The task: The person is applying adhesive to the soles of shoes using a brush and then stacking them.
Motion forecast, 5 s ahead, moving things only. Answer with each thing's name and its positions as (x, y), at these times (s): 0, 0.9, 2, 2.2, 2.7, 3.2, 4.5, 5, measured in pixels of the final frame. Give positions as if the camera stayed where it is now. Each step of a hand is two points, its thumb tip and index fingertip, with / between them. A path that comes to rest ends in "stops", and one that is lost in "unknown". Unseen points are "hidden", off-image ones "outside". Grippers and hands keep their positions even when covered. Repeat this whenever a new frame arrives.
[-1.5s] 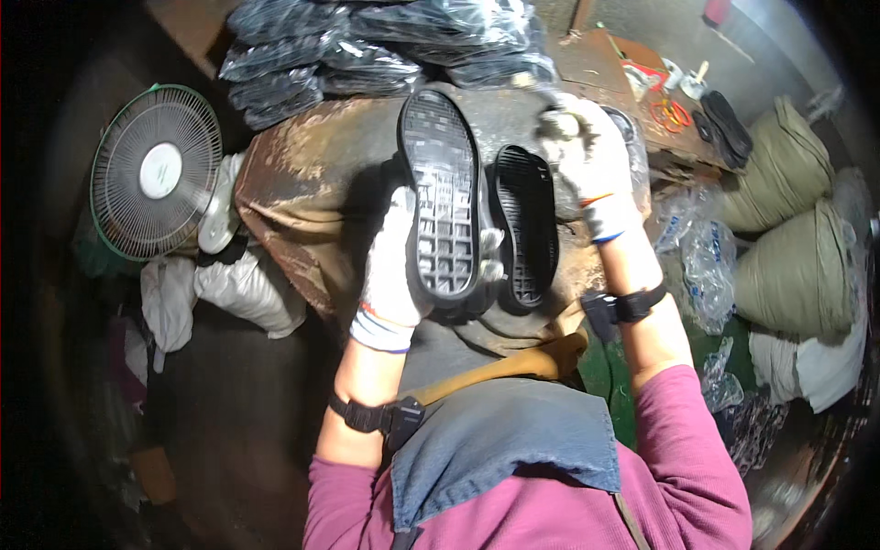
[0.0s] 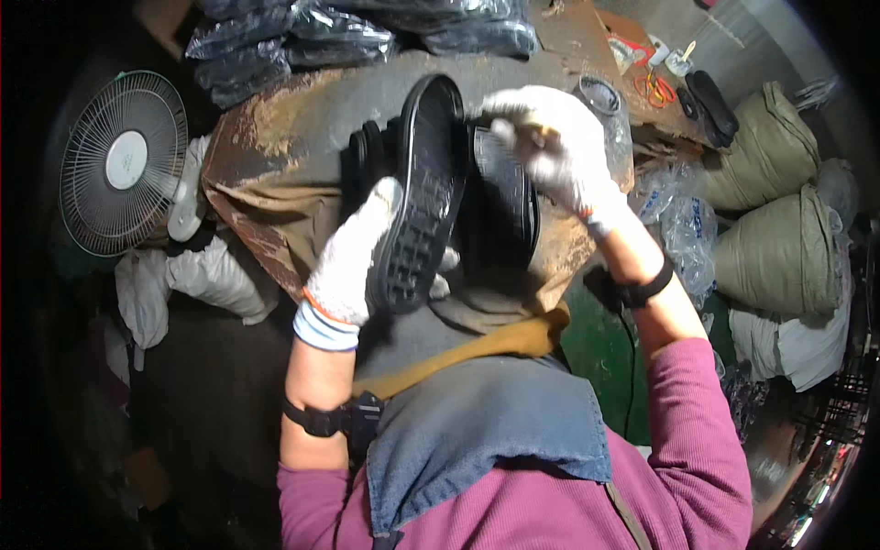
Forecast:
wooden-handled brush: (516, 128) (439, 167) (397, 231) (456, 172) (386, 119) (432, 107) (598, 92) (623, 97)
black rubber shoe sole: (421, 195) (409, 209) (353, 158) (384, 175) (241, 441) hidden hidden hidden
black rubber shoe sole: (357, 165) (357, 165) (357, 165) (357, 165) (357, 165) (357, 165) (360, 203) (295, 136)
left hand: (370, 189)/(431, 199) (355, 201)/(416, 184) (340, 215)/(341, 179) (390, 232)/(392, 218) (236, 458)/(246, 418) (236, 308)/(237, 287) (318, 196)/(330, 185) (295, 168)/(303, 148)
right hand: (495, 127)/(493, 112) (454, 172)/(445, 154) (377, 255)/(375, 228) (435, 188)/(425, 167) (372, 134)/(362, 116) (505, 88)/(501, 67) (597, 93)/(600, 91) (636, 95)/(627, 89)

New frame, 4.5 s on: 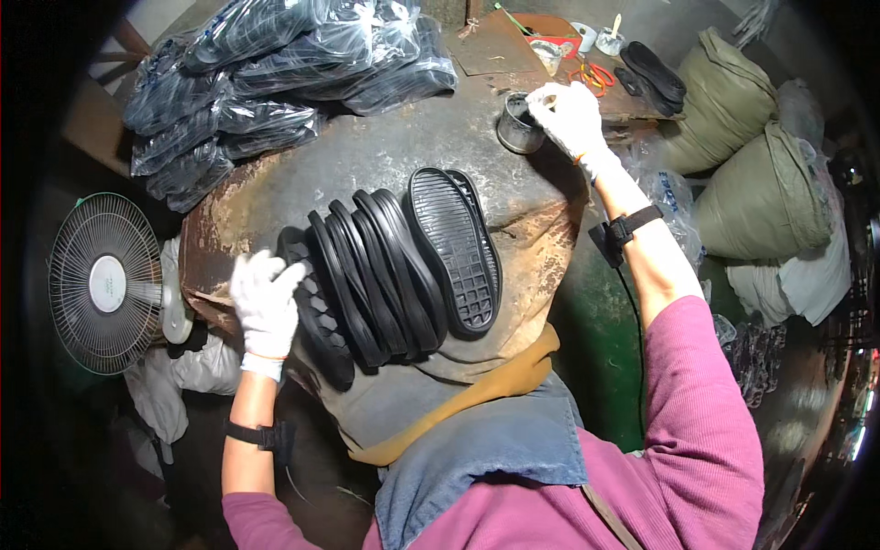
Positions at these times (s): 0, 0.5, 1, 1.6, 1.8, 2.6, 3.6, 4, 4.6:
wooden-handled brush: (536, 104) (564, 100) (404, 98) (396, 283) (419, 294) (390, 147) (377, 359) (367, 299) (342, 188)
black rubber shoe sole: (316, 308) (260, 259) (332, 236) (333, 267) (327, 256) (354, 285) (289, 299) (277, 288) outside
left hand: (288, 287)/(296, 275) (256, 273)/(260, 248) (301, 253)/(365, 216) (307, 269)/(355, 242) (321, 262)/(339, 236) (316, 277)/(382, 257) (270, 288)/(317, 264) (320, 310)/(319, 293) outside/(259, 546)
right hand: (535, 106)/(538, 102) (576, 94)/(566, 91) (423, 107)/(412, 86) (380, 288)/(368, 278) (403, 301)/(391, 279) (375, 159)/(369, 145) (403, 362)/(379, 350) (362, 318)/(350, 297) (344, 204)/(334, 188)

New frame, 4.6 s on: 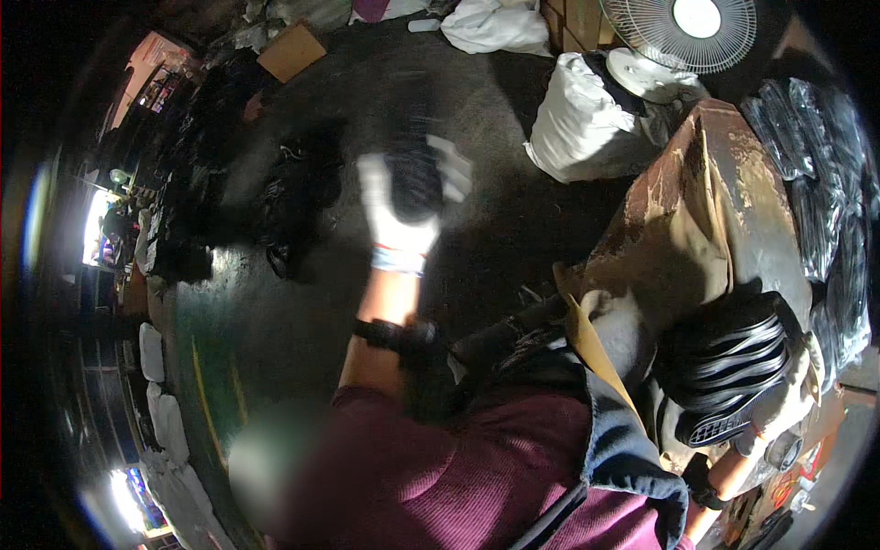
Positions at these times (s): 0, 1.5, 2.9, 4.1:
wooden-handled brush: (811, 351) (794, 470) (765, 408) (783, 345)
black rubber shoe sole: hidden (768, 280) (774, 334) (751, 327)
left hand: (364, 173)/(429, 153) (765, 247)/(774, 290) (776, 292)/(781, 322) (748, 292)/(761, 336)
right hand: (805, 355)/(809, 339) (794, 478)/(799, 472) (761, 393)/(769, 386) (781, 350)/(790, 339)

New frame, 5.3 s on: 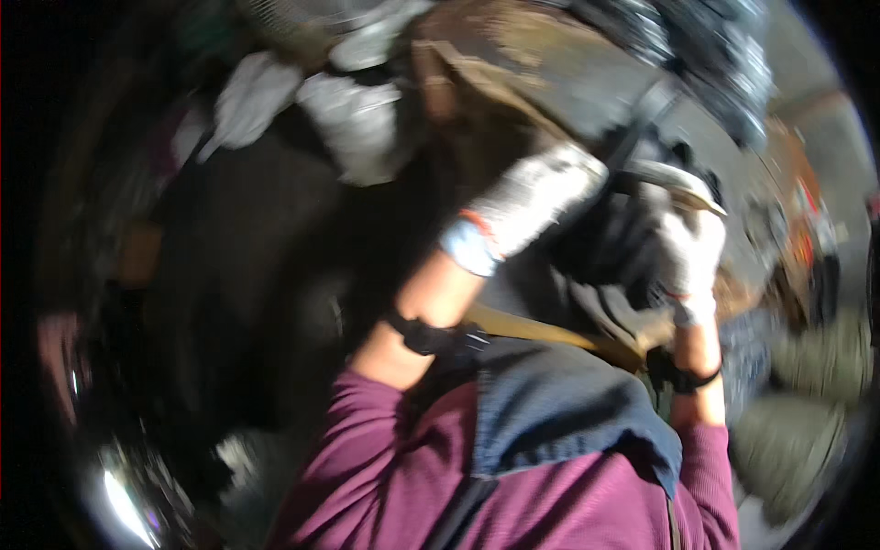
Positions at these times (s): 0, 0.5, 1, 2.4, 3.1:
wooden-handled brush: (667, 186) (679, 128) (713, 142) (807, 238) (734, 193)
black rubber shoe sole: (626, 148) (231, 326) hidden hidden hidden
black rubber shoe sole: (610, 195) (610, 195) (610, 195) (638, 112) (661, 229)
left hand: (584, 191)/(597, 182) (225, 353)/(245, 311) (503, 153)/(522, 138) (619, 103)/(648, 110) (647, 187)/(685, 230)
right hand: (655, 195)/(652, 174) (681, 132)/(674, 114) (730, 193)/(735, 170) (802, 254)/(806, 247) (734, 203)/(739, 180)

